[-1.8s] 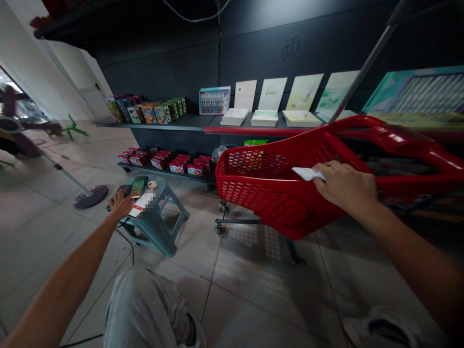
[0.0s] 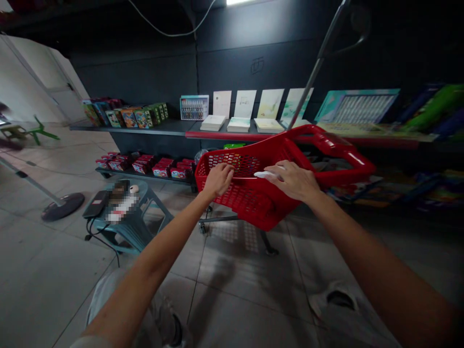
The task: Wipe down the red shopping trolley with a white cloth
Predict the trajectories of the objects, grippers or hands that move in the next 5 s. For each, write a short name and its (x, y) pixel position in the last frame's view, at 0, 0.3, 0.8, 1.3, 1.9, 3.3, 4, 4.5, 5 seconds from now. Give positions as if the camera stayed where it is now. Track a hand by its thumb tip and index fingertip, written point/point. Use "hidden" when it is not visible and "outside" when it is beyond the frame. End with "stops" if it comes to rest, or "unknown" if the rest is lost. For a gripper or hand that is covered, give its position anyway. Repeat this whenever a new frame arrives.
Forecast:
red shopping trolley: (260, 184) (261, 183) (264, 179) (260, 181) (263, 181) (287, 188) (278, 187) (281, 188) (272, 186)
white cloth: (266, 176) (280, 175) (317, 168) (299, 155) (314, 171) (241, 199) (326, 214) hidden hidden
left hand: (231, 172)/(232, 171) (245, 175)/(239, 181) (253, 174)/(242, 183) (254, 179)/(239, 190) (249, 177)/(240, 185) (236, 184)/(232, 190) (232, 183)/(228, 190) (234, 184)/(229, 190) (225, 183)/(220, 190)
right hand: (268, 175)/(266, 170) (288, 177)/(278, 173) (327, 166)/(318, 162) (303, 154)/(300, 149) (322, 171)/(311, 166) (232, 206)/(236, 199) (323, 219)/(335, 216) unknown

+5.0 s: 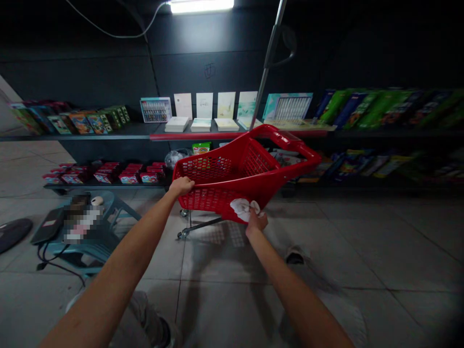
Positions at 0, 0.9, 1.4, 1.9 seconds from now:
red shopping trolley: (232, 179) (220, 180) (213, 182) (201, 184)
white cloth: hidden (257, 168) (242, 174) (237, 177)
left hand: (192, 182)/(190, 188) (183, 180)/(182, 186) (208, 168)/(210, 172) (217, 176)/(213, 185)

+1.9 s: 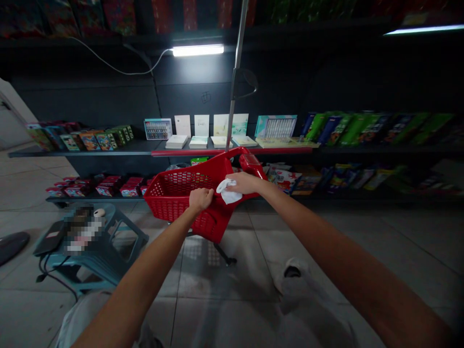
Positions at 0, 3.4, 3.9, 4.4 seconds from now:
red shopping trolley: (197, 196) (213, 193) (206, 191) (196, 192)
white cloth: (228, 190) (255, 165) (252, 165) (245, 173)
left hand: (211, 189)/(208, 198) (77, 230)/(77, 223) (201, 189)/(202, 180) (238, 196)/(225, 184)
right hand: (227, 188)/(228, 186) (251, 164)/(259, 161) (252, 164)/(261, 162) (247, 173)/(246, 166)

